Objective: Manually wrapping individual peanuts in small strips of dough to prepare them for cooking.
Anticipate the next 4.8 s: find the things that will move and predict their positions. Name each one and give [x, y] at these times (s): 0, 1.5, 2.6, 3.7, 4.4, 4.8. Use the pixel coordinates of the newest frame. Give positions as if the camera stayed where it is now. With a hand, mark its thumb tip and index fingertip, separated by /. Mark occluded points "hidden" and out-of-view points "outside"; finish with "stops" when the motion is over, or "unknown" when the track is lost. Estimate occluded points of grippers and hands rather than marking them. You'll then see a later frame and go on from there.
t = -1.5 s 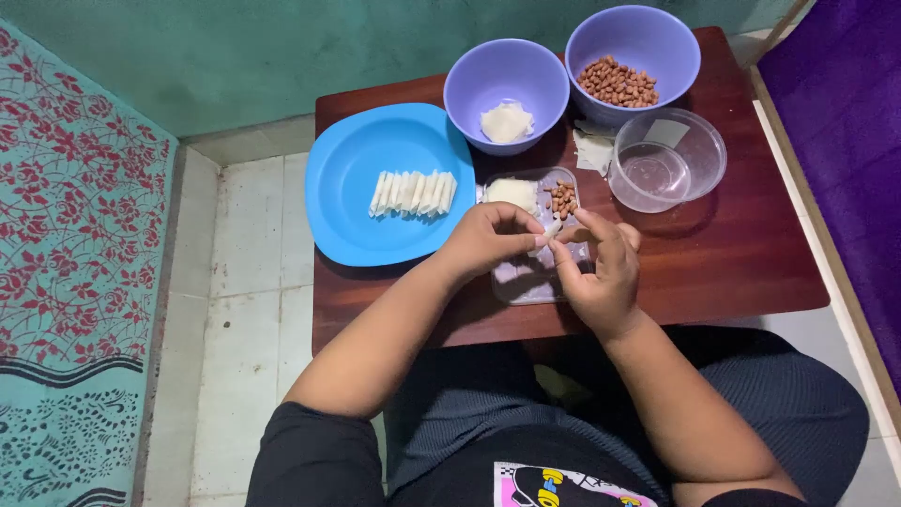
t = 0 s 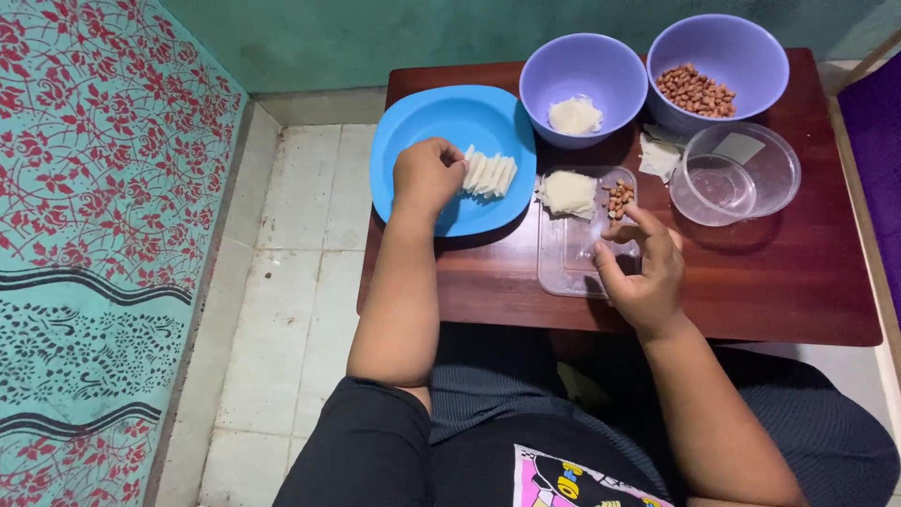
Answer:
thin white dough wrapper: [569, 192] [576, 190] [601, 221] [604, 234] [588, 261] [585, 264]
thin white dough wrapper: hidden hidden hidden hidden [610, 233] [600, 215]
left hand: [458, 169]/[460, 165] [560, 205]/[558, 203] [589, 205]/[597, 203] [593, 231]/[600, 210] [591, 240]/[604, 226] [584, 219]/[586, 199]
right hand: [597, 245]/[628, 207] [596, 244]/[600, 229] [606, 236]/[622, 205] [625, 230]/[625, 239] [633, 230]/[632, 238] [607, 233]/[614, 234]

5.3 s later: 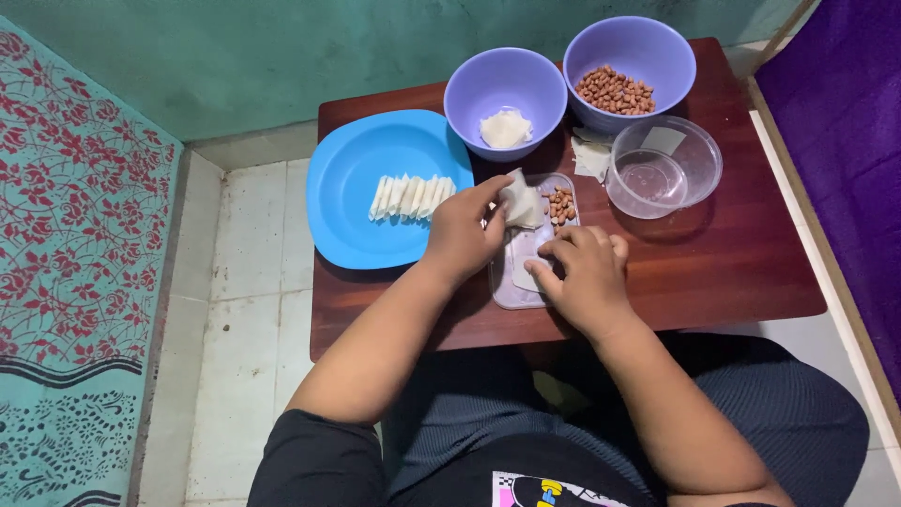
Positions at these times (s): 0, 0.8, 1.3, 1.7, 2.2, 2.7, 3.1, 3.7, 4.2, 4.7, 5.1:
thin white dough wrapper: [528, 275] [561, 252] [541, 228] [542, 220] [542, 217] [549, 223] [548, 223] [545, 232] [544, 235] stops
left hand: [502, 208]/[509, 180] [538, 246]/[540, 237] [533, 234]/[534, 226] [536, 241]/[539, 220] [533, 230]/[534, 221] [540, 237]/[543, 233] [540, 247]/[546, 230] [538, 247]/[541, 235] [538, 251]/[542, 239] stops
right hand: [531, 264]/[543, 254] [583, 228]/[578, 236] [558, 238]/[564, 231] [560, 244]/[563, 239] [562, 244]/[566, 240] [560, 248]/[548, 245] [553, 247]/[553, 246] [551, 246]/[550, 245] [552, 248]/[559, 249] [549, 248]/[550, 248] [547, 251]/[551, 250]

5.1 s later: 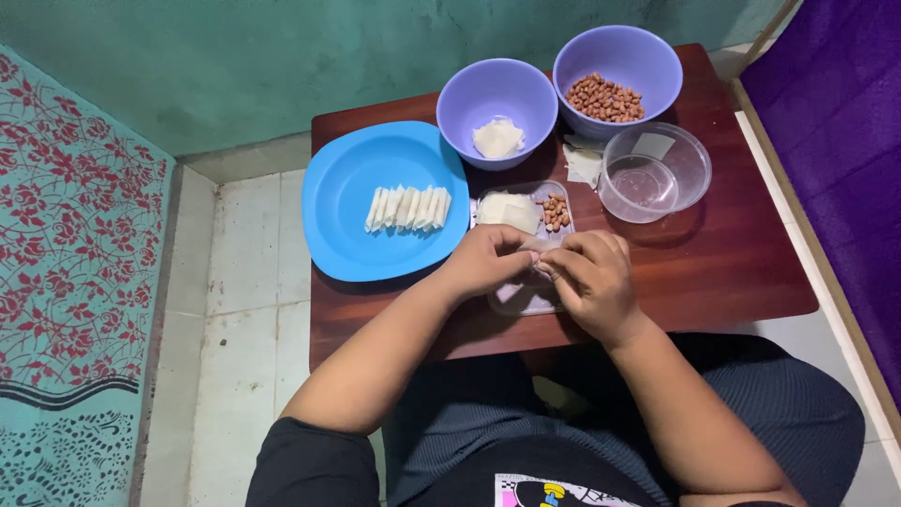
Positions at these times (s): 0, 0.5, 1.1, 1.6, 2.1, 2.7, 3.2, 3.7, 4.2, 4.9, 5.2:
thin white dough wrapper: [539, 248] [543, 258] [551, 258] [544, 260] [546, 259] [550, 264] [445, 198] [432, 202] [429, 204] hidden hidden
left hand: [532, 261]/[537, 253] [538, 278]/[540, 261] [534, 265]/[542, 265] [539, 270]/[541, 246] [539, 263]/[543, 252] [534, 271]/[536, 258] [451, 207]/[447, 202] [438, 207]/[432, 209] [434, 209]/[431, 211] [511, 225]/[504, 200] [507, 232]/[499, 211]

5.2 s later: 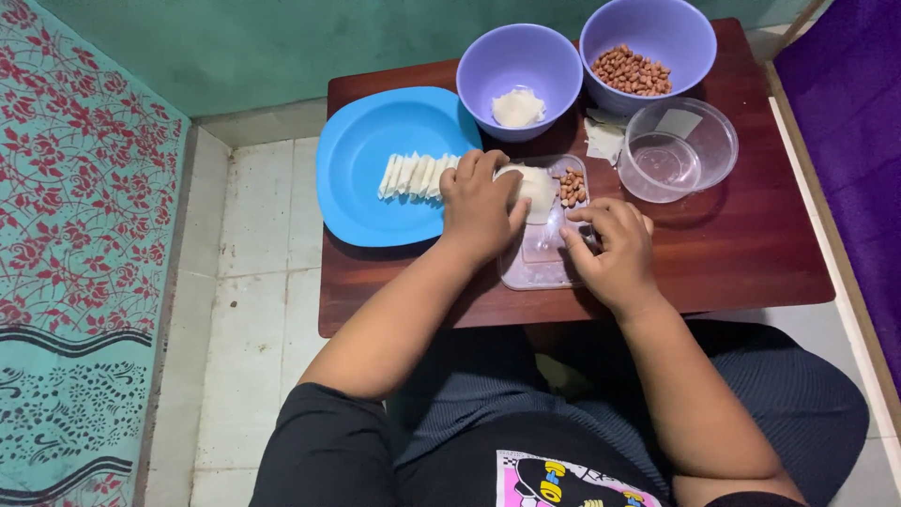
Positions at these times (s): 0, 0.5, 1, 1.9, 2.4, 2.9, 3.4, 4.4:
thin white dough wrapper: [534, 192] [534, 192] [544, 203] [555, 210] [555, 213] [548, 203] [537, 186] [547, 193]
left hand: [522, 202]/[515, 179] [555, 230]/[551, 223] [536, 221]/[537, 191] [546, 208]/[528, 149] [543, 207]/[548, 203] [549, 202]/[550, 198] [538, 199]/[536, 198] [547, 214]/[547, 198]

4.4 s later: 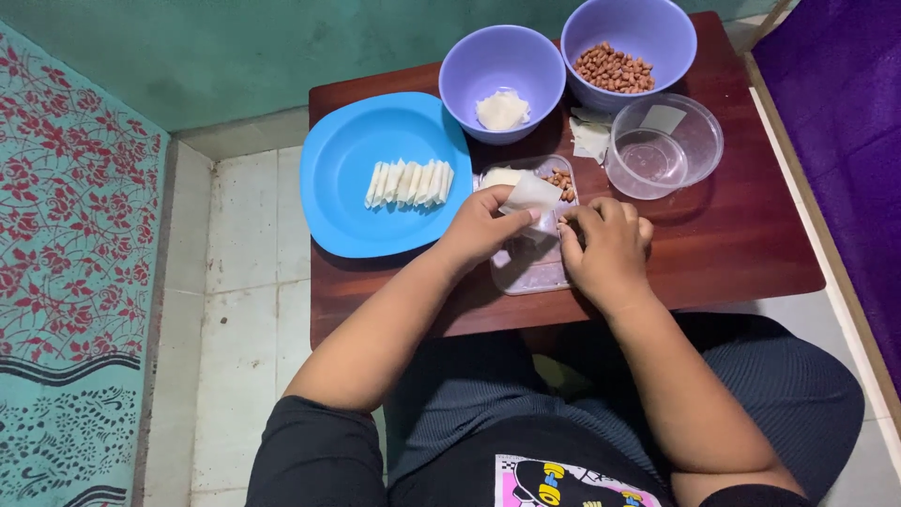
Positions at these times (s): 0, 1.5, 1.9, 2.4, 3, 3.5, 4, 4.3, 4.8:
thin white dough wrapper: [534, 199] [526, 174] [537, 163] [534, 159] [535, 159] [536, 163] stops
left hand: [535, 218]/[535, 202] [542, 192]/[536, 192] [549, 186]/[546, 184] [540, 183]/[540, 180] [532, 179]/[536, 175] [538, 195]/[537, 179] [541, 196]/[539, 182] stops
right hand: [563, 231]/[569, 219] [543, 189]/[541, 180] [554, 190]/[546, 168] [553, 185]/[551, 163] [552, 185]/[544, 178] [548, 186]/[545, 181] [550, 193]/[557, 187] [548, 193]/[549, 183] [548, 190]/[550, 184]

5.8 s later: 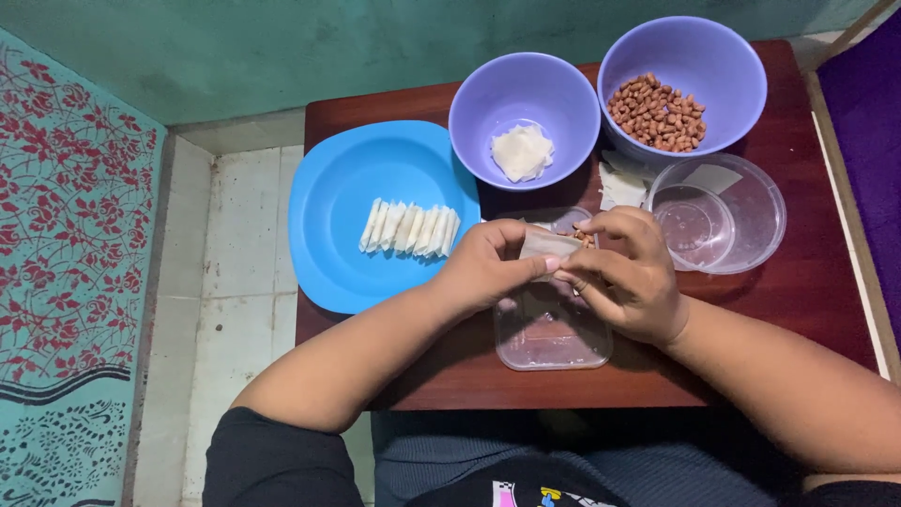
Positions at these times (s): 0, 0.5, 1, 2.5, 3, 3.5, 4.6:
thin white dough wrapper: [550, 246] [558, 255] [561, 262] [554, 258] [551, 259] [557, 259] [535, 223]
left hand: [552, 259]/[554, 244] [547, 268]/[565, 250] [559, 283]/[566, 249] [550, 267]/[558, 230] [558, 269]/[560, 233] [551, 265]/[555, 250] [515, 236]/[525, 217]
right hand: [557, 267]/[562, 262] [566, 269]/[580, 260] [557, 265]/[591, 236] [559, 268]/[586, 216] [561, 271]/[582, 229] [567, 264]/[584, 228] [557, 273]/[572, 267]

